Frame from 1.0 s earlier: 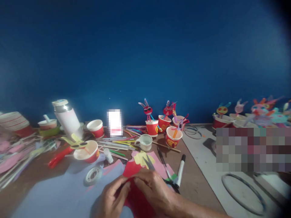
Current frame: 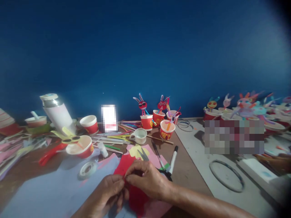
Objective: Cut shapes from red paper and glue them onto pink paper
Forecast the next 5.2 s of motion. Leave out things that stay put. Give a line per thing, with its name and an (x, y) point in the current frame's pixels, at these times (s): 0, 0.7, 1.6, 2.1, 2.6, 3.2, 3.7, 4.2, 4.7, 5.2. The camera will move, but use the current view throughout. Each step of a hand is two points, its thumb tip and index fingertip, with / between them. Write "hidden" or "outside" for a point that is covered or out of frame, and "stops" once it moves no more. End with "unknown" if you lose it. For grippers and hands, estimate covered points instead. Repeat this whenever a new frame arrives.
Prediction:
small red paper circle: hidden (126, 182) (127, 182) (127, 183) (126, 181) (121, 175) (124, 179) (121, 185) (120, 183) hidden
left hand: (126, 180)/(125, 193) (125, 179)/(126, 188) (126, 181)/(127, 189) (126, 181)/(128, 188) (124, 179)/(126, 187) (120, 177)/(124, 184) (122, 180)/(129, 183) (119, 182)/(126, 186) (117, 180)/(126, 184) (118, 180)/(122, 190)
right hand: (130, 179)/(125, 182) (159, 129)/(159, 128) (175, 128)/(175, 130) (173, 127)/(173, 128) (176, 127)/(170, 123) (130, 168)/(126, 164) (126, 183)/(122, 180) (124, 187)/(118, 181) (123, 185)/(115, 179) (121, 180)/(114, 183)

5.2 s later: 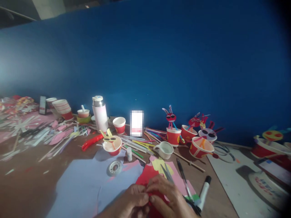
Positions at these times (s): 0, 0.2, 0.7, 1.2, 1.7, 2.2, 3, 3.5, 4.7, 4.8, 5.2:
red paper sheet: (148, 177) (148, 177) (148, 177) (148, 177) (148, 177) (148, 177) (148, 177) (148, 177) (156, 201) (146, 194) (110, 202)
small red paper circle: hidden hidden hidden (146, 192) (115, 207) (115, 215) (123, 206) (127, 183) hidden hidden hidden
small red paper circle: hidden hidden hidden (149, 193) outside hidden hidden hidden hidden hidden outside
left hand: (149, 195)/(149, 204) (149, 195)/(147, 206) (149, 194)/(148, 201) (146, 188)/(143, 201) (115, 207)/(115, 211) (116, 214)/(118, 214) (124, 209)/(125, 208) (128, 184)/(128, 180) (139, 181)/(136, 188) (129, 180)/(127, 185) (88, 207)/(86, 214)
right hand: (152, 195)/(146, 195) (153, 194)/(151, 202) (152, 193)/(155, 199) (154, 186)/(152, 192) outside outside (149, 216)/outside outside outside outside outside

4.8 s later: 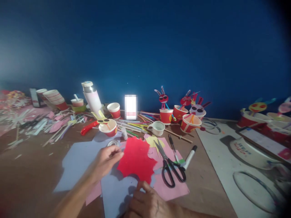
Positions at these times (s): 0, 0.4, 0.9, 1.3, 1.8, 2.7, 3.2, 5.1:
red paper sheet: (136, 160) (107, 168) (113, 167) (114, 163) (108, 162) (131, 152) (142, 131) (128, 144)
small red paper circle: hidden (134, 180) (141, 164) (145, 154) hidden hidden (147, 159) (147, 159)
left hand: (123, 152)/(122, 157) (89, 174)/(89, 179) (94, 170)/(92, 179) (95, 168)/(94, 175) (95, 166)/(93, 173) (105, 160)/(107, 168) (116, 153)/(123, 156) (140, 154)/(140, 165)
right hand: (129, 210)/(132, 217) (138, 179)/(134, 180) (145, 161)/(140, 162) (148, 153)/(148, 162) (149, 155)/(149, 157) (148, 149)/(148, 155) (156, 136)/(156, 138) (149, 150)/(148, 155)

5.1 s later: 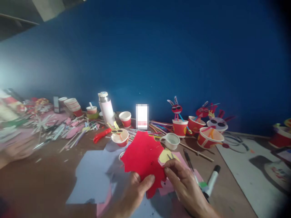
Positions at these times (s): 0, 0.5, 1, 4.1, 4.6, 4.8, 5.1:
red paper sheet: (144, 159) (137, 157) (130, 155) hidden hidden hidden (72, 213)
right hand: (166, 168)/(165, 174) (171, 160)/(171, 166) (161, 169)/(162, 174) (164, 174)/(162, 178) (160, 176)/(159, 181) outside (162, 199)/(161, 206)

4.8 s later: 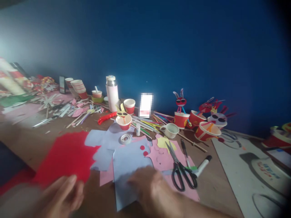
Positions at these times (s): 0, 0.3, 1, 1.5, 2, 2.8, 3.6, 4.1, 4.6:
red paper sheet: hidden (89, 164) (128, 172) (129, 170) (132, 173) stops
small red paper circle: (145, 154) (145, 154) (145, 154) (145, 154) (145, 154) (146, 149) (147, 145) stops
black-handled scissors: (178, 164) (178, 164) (178, 164) (176, 162) (182, 162) (182, 152) (187, 151) (178, 163) (178, 164)
right hand: (135, 185)/(132, 184) (157, 173)/(156, 178) (183, 173)/(184, 168) (183, 173)/(184, 172) (188, 168)/(185, 165) (182, 173)/(173, 165) (184, 175)/(174, 166) (179, 185)/(169, 177) (179, 184)/(170, 179)

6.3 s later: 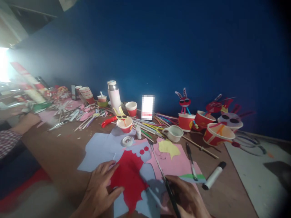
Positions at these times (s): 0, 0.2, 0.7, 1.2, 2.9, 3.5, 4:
black-handled scissors: (165, 179) (178, 170) (171, 166) (164, 168) (176, 176) (178, 184) hidden
white glue stick: (139, 133) (139, 133) (139, 133) (139, 132) (112, 141) (115, 137) hidden
left hand: (119, 184)/(120, 165) (118, 181)/(120, 166) (133, 139)/(136, 134) (139, 134)/(138, 126) (111, 141)/(112, 139) (111, 142)/(112, 137) unknown
right hand: (171, 199)/(168, 179) (176, 184)/(173, 170) (166, 176)/(166, 166) (161, 183)/(160, 171) (187, 182)/(185, 183) (150, 146)/(148, 148) (148, 149)/(145, 149)

